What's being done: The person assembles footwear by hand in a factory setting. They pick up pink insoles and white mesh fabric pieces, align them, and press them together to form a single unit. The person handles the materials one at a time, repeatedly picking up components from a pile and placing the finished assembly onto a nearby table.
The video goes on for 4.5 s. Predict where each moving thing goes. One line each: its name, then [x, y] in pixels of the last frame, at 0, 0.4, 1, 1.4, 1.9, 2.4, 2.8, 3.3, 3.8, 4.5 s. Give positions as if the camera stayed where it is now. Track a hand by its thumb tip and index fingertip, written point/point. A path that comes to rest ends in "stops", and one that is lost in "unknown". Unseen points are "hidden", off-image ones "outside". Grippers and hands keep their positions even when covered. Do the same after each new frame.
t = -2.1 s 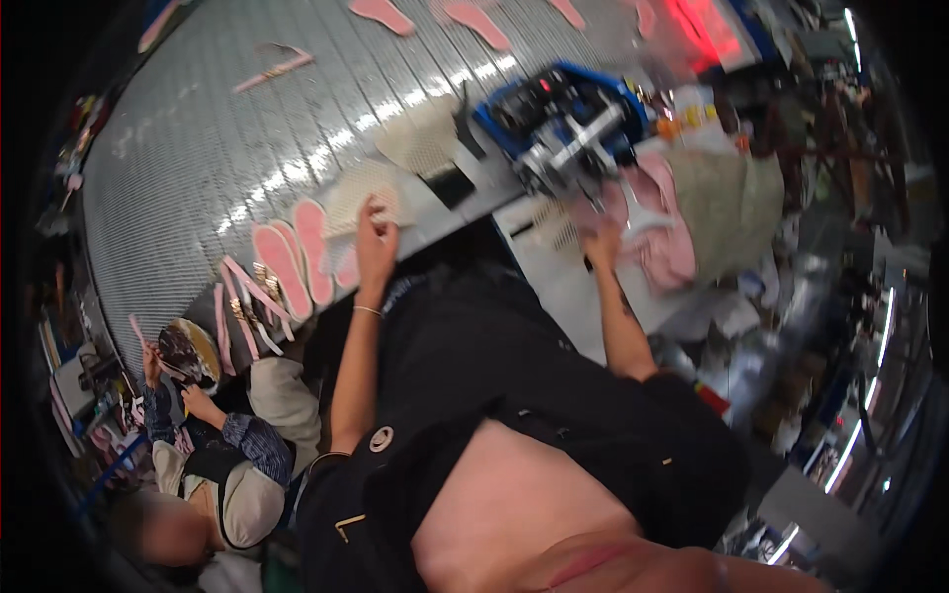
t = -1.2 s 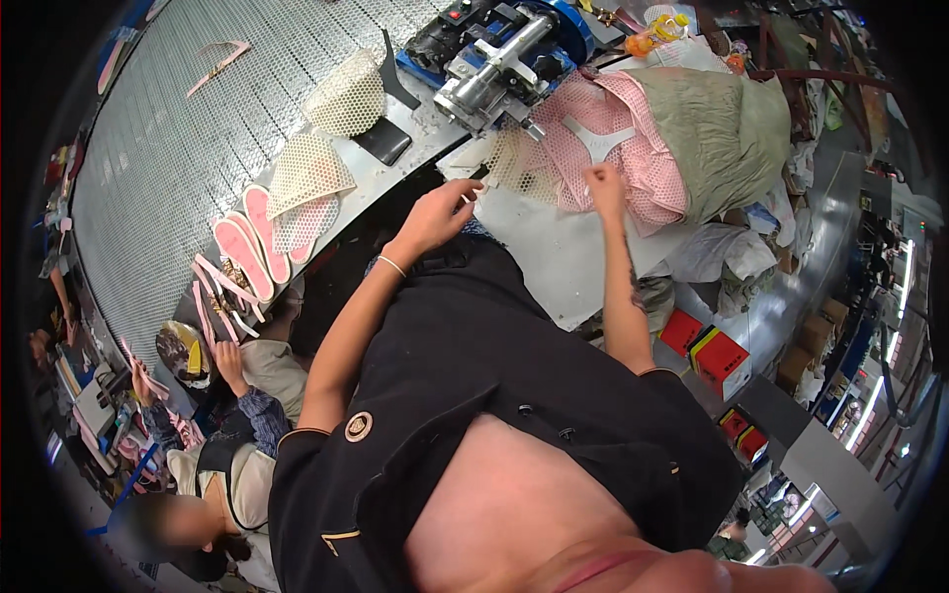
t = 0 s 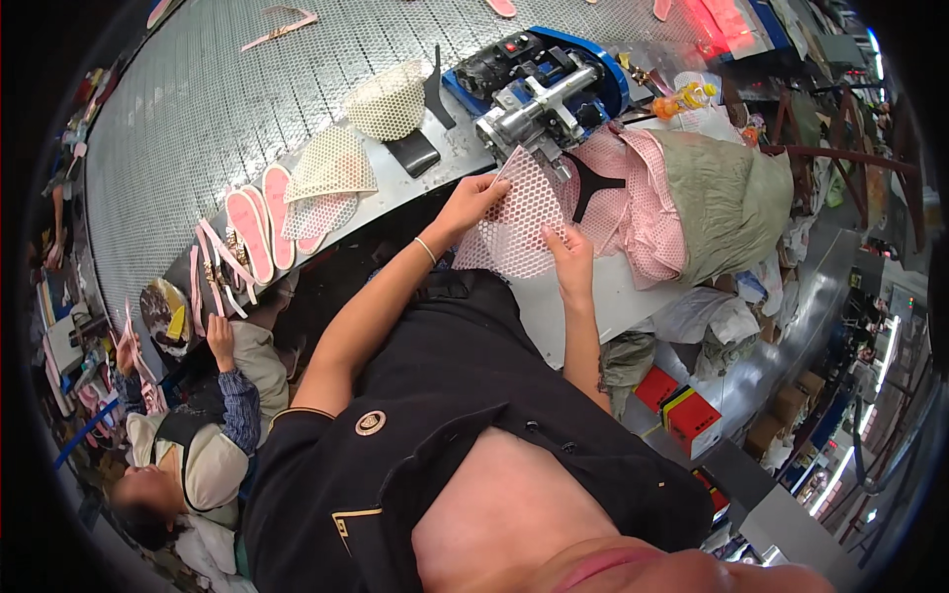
pink mesh shoe upper: [513, 219] [481, 176] [467, 166] [425, 133] [334, 100] [305, 15] outside stops
left hand: [507, 183]/[511, 197] [473, 144]/[477, 152] [467, 198]/[481, 219] [421, 160]/[441, 165] [328, 125]/[331, 120] [300, 32]/[293, 23] [406, 19]/outside [321, 130]/[306, 105] [365, 175]/[362, 144] [412, 216]/[406, 186]
right hand: [545, 228]/[539, 227] [517, 179]/[512, 188] [519, 169]/[513, 178] [474, 154]/[468, 165] [413, 22]/[427, 16] outside outside [353, 85]/[358, 60] [530, 260]/[541, 251] [607, 228]/[614, 234]

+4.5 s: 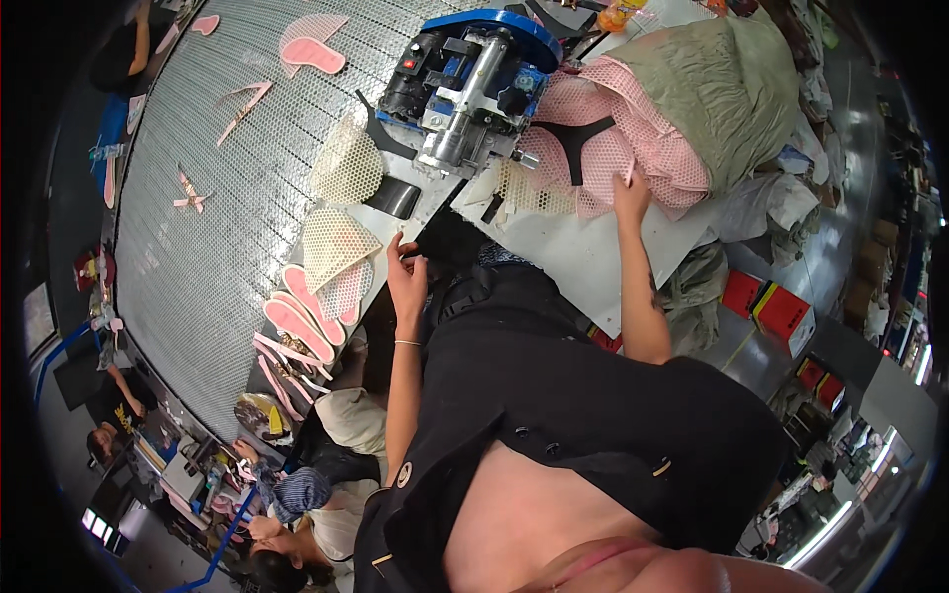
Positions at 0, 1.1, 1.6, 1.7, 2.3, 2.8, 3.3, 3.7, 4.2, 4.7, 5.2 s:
pink mesh shoe upper: [611, 175] [390, 285] [323, 302] [320, 306] [306, 315] [309, 340] [309, 320] [284, 359] [306, 370] [312, 392] [314, 381]
cream mesh shoe upper: [346, 163] [346, 163] [346, 163] [346, 163] [346, 163] [350, 160] [296, 180] [347, 209] [352, 212] [325, 241] [267, 240]
cream mesh shoe upper: [337, 245] [337, 245] [337, 245] [337, 245] [337, 245] [337, 245] [337, 245] [337, 245] [337, 245] [335, 245] [285, 244]
white mesh shoe upper: [344, 289] [344, 289] [344, 289] [344, 289] [344, 289] [344, 289] [344, 289] [344, 289] [344, 289] [344, 289] [302, 308]
left hand: [420, 257]/[401, 233] [389, 299]/[384, 290] [319, 327]/[315, 318] [316, 330]/[313, 322] [303, 336]/[297, 327] [311, 361]/[306, 356] [317, 351]/[310, 347] [295, 377]/[286, 376] [316, 386]/[311, 385] [324, 405]/[320, 404] [324, 395]/[319, 393]
right hand: [615, 173]/[626, 175] [398, 264]/[385, 250] [378, 86]/[417, 38] [381, 85]/[421, 38] [386, 79]/[431, 41] [373, 191]/[356, 168] [314, 165]/[307, 160] [356, 181]/[356, 179] [372, 195]/[373, 175] [368, 251]/[335, 237] [314, 224]/[284, 230]

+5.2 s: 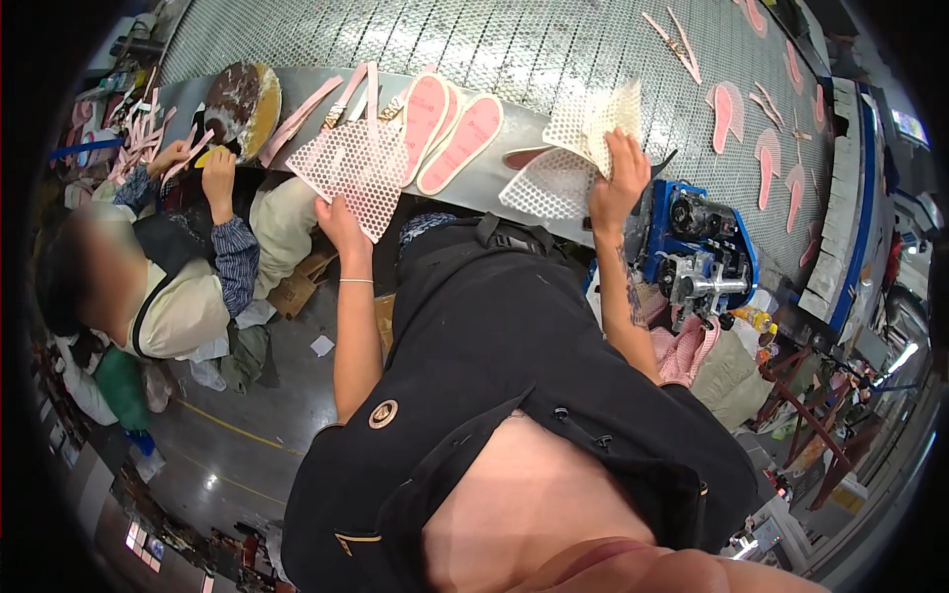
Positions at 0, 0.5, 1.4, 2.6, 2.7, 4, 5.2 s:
pink mesh shoe upper: [353, 172] [368, 150] [393, 146] [529, 179] [558, 206] [608, 261] [636, 263]
cream mesh shoe upper: [601, 122] [527, 118] [538, 141] stops
cream mesh shoe upper: [581, 132] [515, 127] [493, 140] stops
white mesh shoe upper: [549, 185] [482, 191] stops
left hand: [342, 194]/[337, 185] [351, 172]/[348, 161] [373, 165]/[372, 152] [494, 170]/[514, 163] [529, 190]/[544, 188] [593, 239]/[600, 237] [632, 244]/[627, 245]
right hand: [608, 166]/[606, 138] [535, 160]/[535, 133] [546, 170]/[564, 157] [553, 215]/[578, 184] [569, 241]/[578, 215] [645, 274]/[655, 249] [648, 292]/[637, 295]

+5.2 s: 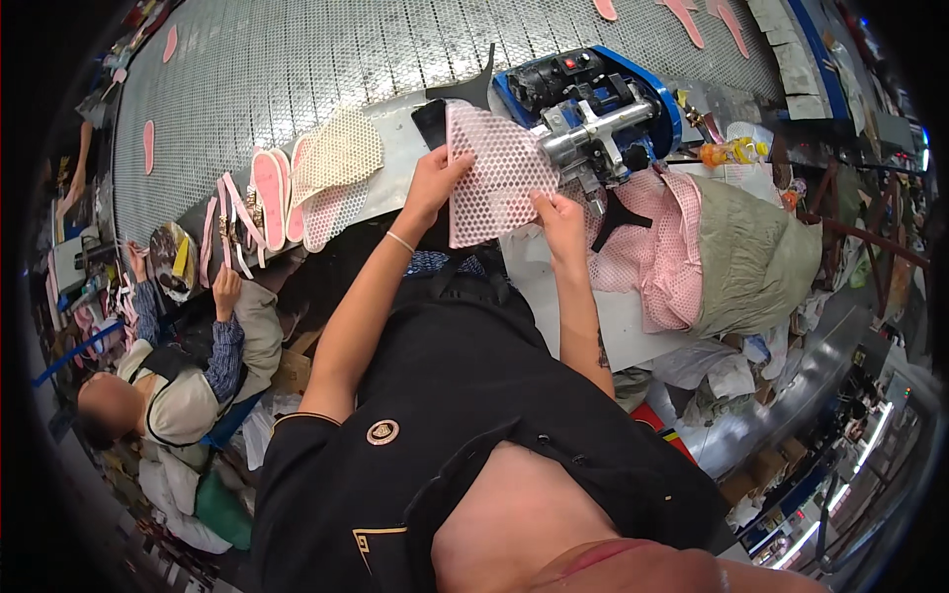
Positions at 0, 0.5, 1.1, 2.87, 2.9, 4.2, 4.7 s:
pink mesh shoe upper: [497, 173] [488, 166] [423, 171] [285, 101] [285, 103] [353, 101] [327, 87]
left hand: [473, 159]/[476, 164] [482, 194]/[492, 219] [411, 218]/[401, 208] [333, 137]/[311, 90] [335, 138]/[313, 90] [226, 99]/[225, 41] [231, 218]/[226, 198]
right hand: [533, 193]/[526, 205] [549, 185]/[537, 196] [463, 179]/[453, 157] [335, 122]/[339, 94] [336, 122]/[340, 94] [410, 82]/[391, 79] [370, 81]/[359, 75]

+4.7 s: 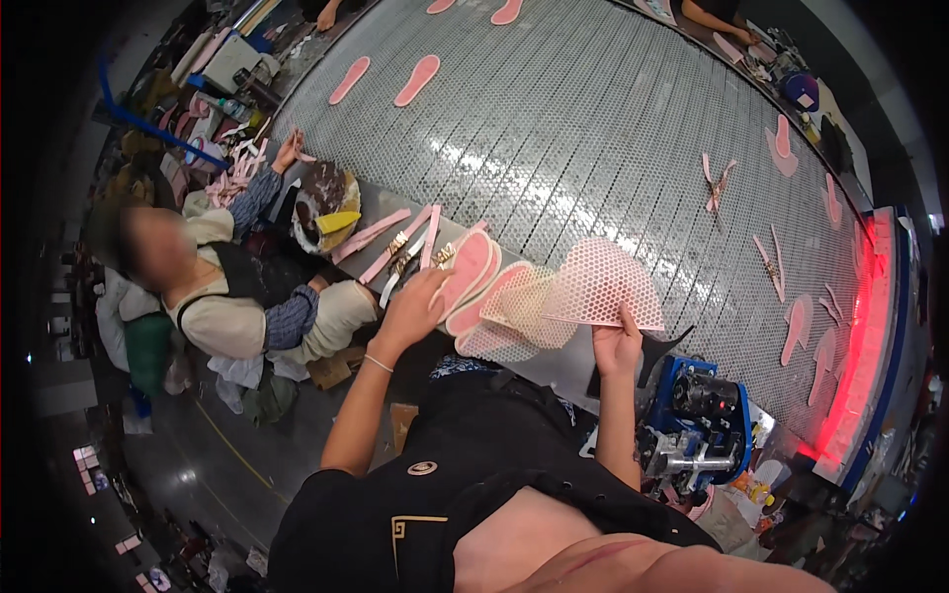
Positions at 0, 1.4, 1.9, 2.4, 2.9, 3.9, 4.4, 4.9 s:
pink mesh shoe upper: [603, 288] [568, 277] [615, 318] [586, 330] stops
left hand: [443, 294]/[452, 272] [467, 303]/[463, 281] [468, 336]/[471, 325] [432, 395]/[434, 384] [424, 397]/[427, 387] [451, 383]/[449, 365] [506, 366]/[501, 357] [527, 364]/[517, 362]
right hand: [625, 308]/[622, 292] [589, 288]/[584, 275] [620, 338]/[614, 324] [590, 360]/[583, 369] [550, 354]/[551, 358] [458, 368]/[457, 369] [518, 366]/[503, 360] [536, 376]/[522, 357]

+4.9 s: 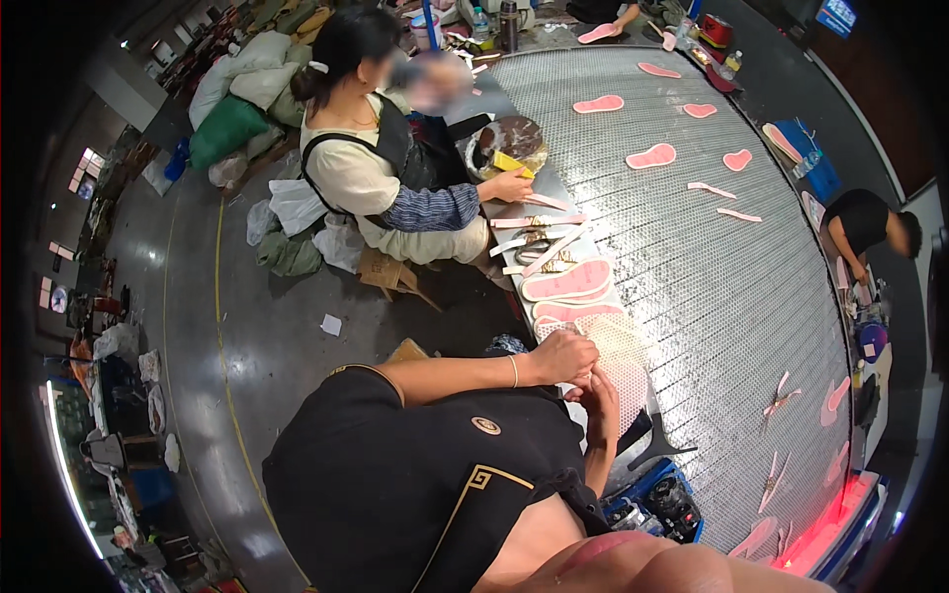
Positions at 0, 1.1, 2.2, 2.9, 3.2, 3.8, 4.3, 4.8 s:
pink mesh shoe upper: [620, 388] [620, 388] [635, 401] [670, 330] [690, 242] [684, 279] [680, 301] [750, 250]
pink insole: [651, 156] [651, 156] [651, 156] [651, 156] [651, 156] [651, 156] [651, 156] [667, 192]
left hand: [589, 367]/[583, 360] [608, 353]/[608, 348] [584, 351]/[584, 350] [639, 297]/[647, 326] [683, 218]/[693, 228] [676, 255]/[685, 263] [664, 289]/[660, 295] [666, 196]/[656, 170]
right hand: [596, 378]/[587, 361] [621, 367]/[606, 356] [636, 413]/[641, 411] [668, 346]/[672, 343] [678, 305]/[676, 306] [681, 319]/[673, 313] [693, 328]/[691, 303] [765, 281]/[758, 248]

